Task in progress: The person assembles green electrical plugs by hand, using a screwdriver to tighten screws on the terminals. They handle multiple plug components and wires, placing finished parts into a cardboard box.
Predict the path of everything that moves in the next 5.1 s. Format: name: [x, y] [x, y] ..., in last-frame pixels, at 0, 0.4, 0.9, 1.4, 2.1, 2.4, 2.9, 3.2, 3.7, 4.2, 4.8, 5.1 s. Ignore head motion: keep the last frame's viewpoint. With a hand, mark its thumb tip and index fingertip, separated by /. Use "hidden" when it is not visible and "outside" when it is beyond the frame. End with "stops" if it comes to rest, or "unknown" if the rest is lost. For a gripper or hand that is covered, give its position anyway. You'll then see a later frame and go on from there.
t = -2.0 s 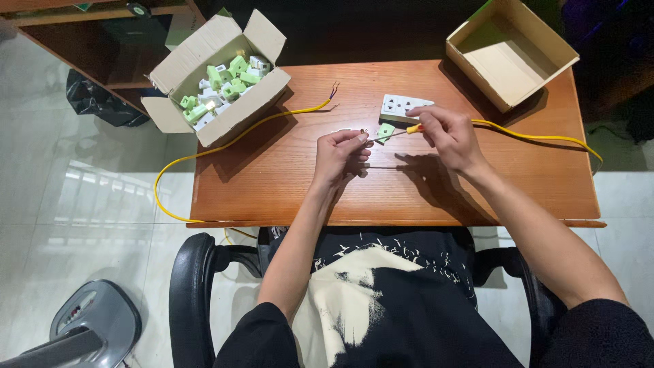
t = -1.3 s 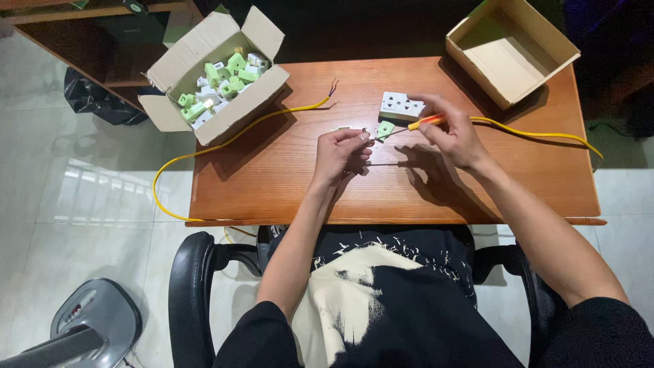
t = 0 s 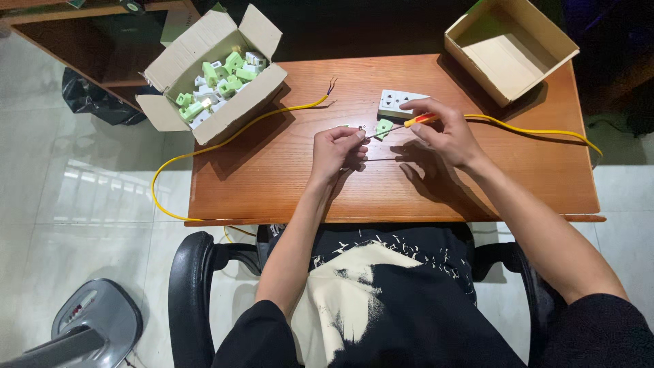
screwdriver with yellow and red handle: [407, 124] [408, 123] [399, 147] stops
small metal plug pin: [363, 132] [362, 131] [354, 139] [347, 147] stops
left hand: [367, 134]/[364, 132] [365, 133]/[364, 131] [368, 142]/[367, 131] [243, 296]/[238, 290] [222, 343]/[220, 362] [224, 345]/[216, 362] [224, 341]/[224, 357] [249, 323]/[250, 315] [200, 268]/[186, 254] [215, 266]/[190, 241] [226, 262]/[204, 235] [210, 273]/[187, 247]
right hand: [409, 124]/[400, 103] [413, 118]/[402, 105] [405, 150]/[408, 141] [431, 247]/[435, 222] [455, 254]/[463, 227] [468, 245]/[480, 223] [456, 254]/[457, 233] [426, 224]/[423, 207] [534, 156]/[560, 126] [575, 179]/[580, 173] [576, 169]/[578, 177] [578, 168]/[583, 184]

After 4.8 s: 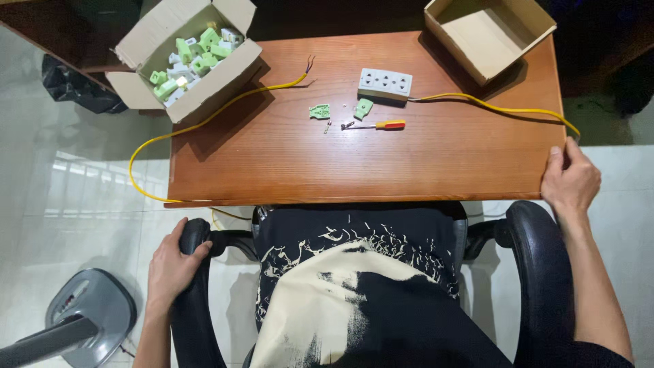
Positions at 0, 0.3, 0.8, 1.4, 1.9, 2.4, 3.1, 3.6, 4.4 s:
yellow electrical cable: [181, 132] [181, 132] [184, 129] [185, 131] [185, 131] [185, 130] [172, 140] stops
small metal plug pin: [328, 127] [328, 127] [328, 127] [328, 127] [328, 127] [332, 129] [337, 132] stops
left hand: [208, 245]/[186, 219] [192, 256]/[169, 231] [191, 192]/[159, 184] [155, 186]/[92, 176] [330, 125]/[327, 110] [334, 96]/[333, 87] [320, 138]/[321, 129] [329, 139]/[330, 132] [334, 137]/[332, 131]
right hand: [556, 148]/[558, 155] [558, 146]/[563, 163] [552, 152]/[564, 147] [553, 135]/[577, 106] [385, 130]/[385, 120] [328, 143]/[325, 129] [337, 131]/[340, 128] [342, 134]/[340, 122] [344, 136]/[340, 125]

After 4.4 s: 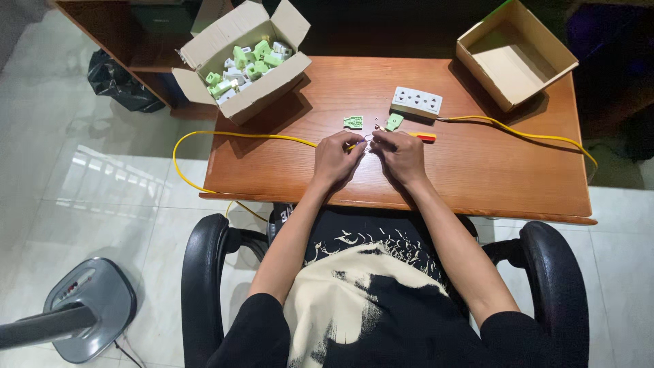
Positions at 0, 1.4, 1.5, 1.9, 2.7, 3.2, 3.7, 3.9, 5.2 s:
screwdriver with yellow and red handle: [413, 135] [413, 135] [413, 135] [413, 135] [413, 135] [413, 135] [413, 135] [413, 135] [391, 134]
right hand: [374, 145]/[371, 134] [372, 147]/[373, 144] [372, 147]/[374, 144] [370, 148]/[373, 144] [373, 146]/[374, 142] [374, 150]/[374, 144] [378, 149]/[376, 145] [380, 145]/[380, 141] [403, 128]/[399, 130]

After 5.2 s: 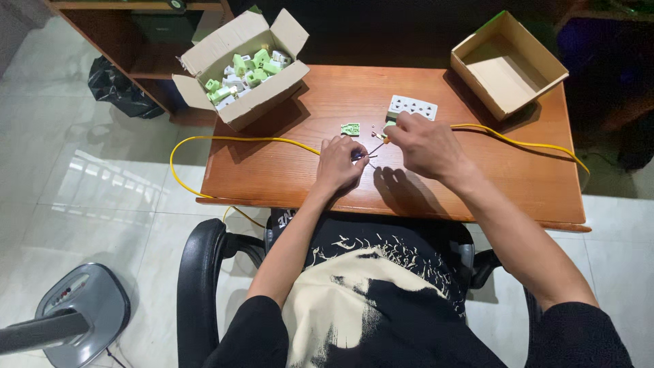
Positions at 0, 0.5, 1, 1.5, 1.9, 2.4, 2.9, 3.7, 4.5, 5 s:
screwdriver with yellow and red handle: [386, 141] [380, 143] [378, 145] [370, 150] [371, 147] [372, 143] [373, 139] [372, 145] hidden hidden
right hand: [398, 135]/[395, 137] [395, 143]/[386, 143] [397, 146]/[385, 143] [384, 150]/[374, 152] [369, 144]/[372, 138] [365, 147]/[369, 139] [363, 140]/[382, 130] [374, 147]/[381, 135] [367, 155]/[364, 137] [369, 151]/[371, 139]

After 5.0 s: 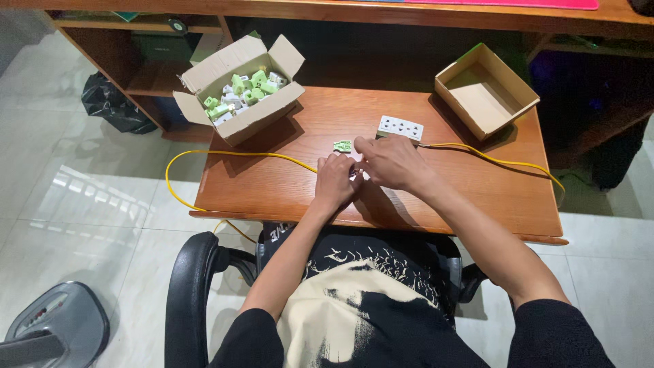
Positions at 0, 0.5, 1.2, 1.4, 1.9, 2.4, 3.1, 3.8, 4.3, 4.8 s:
screwdriver with yellow and red handle: hidden hidden hidden hidden [367, 156] [370, 157] [368, 156] [397, 152] [409, 170] [417, 170]
left hand: [364, 175]/[354, 173] [362, 176]/[359, 173] [364, 173]/[358, 173] [361, 175]/[357, 175] [362, 173]/[360, 173] [361, 173]/[359, 172] [362, 173]/[359, 172] [356, 179]/[358, 160] [352, 175]/[354, 161] [354, 170]/[351, 160]
right hand: [361, 166]/[363, 154] [359, 168]/[361, 155] [356, 166]/[362, 152] [353, 160]/[364, 151] [362, 159]/[376, 151] [362, 161]/[379, 153] [364, 161]/[371, 150] [403, 157]/[400, 145] [418, 175]/[419, 167] [366, 177]/[366, 176]

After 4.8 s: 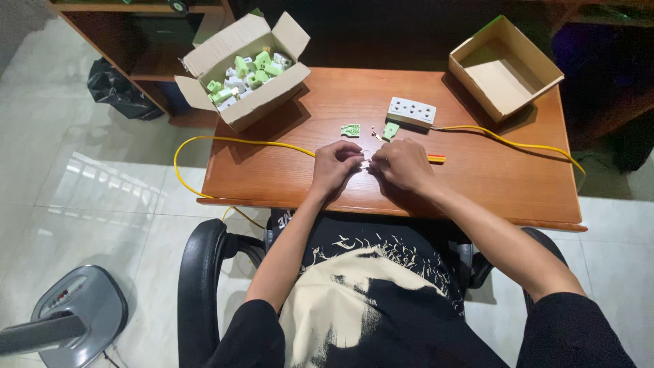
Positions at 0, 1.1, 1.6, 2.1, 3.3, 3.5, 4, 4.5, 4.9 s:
green plug casing half: [390, 131] [390, 131] [387, 142] [383, 153] [376, 161] [377, 161] [375, 161] [391, 149] [392, 149]
small metal plug pin: [376, 135] [376, 135] [375, 132] hidden [370, 154] [370, 154] [369, 154] [373, 157] [375, 158]
left hand: [363, 158]/[360, 147] [369, 162]/[371, 158] [365, 160]/[366, 155] [368, 163]/[369, 158] [367, 160]/[370, 151] [368, 162]/[369, 150] [369, 159]/[370, 152] [368, 161]/[367, 157] [370, 161]/[370, 158]
right hand: [376, 165]/[375, 164] [372, 161]/[377, 158] [375, 139]/[379, 137] [384, 151]/[382, 142] [373, 154]/[371, 146] [373, 153]/[371, 145] [371, 153]/[370, 146] [401, 152]/[394, 145] [431, 161]/[423, 152]

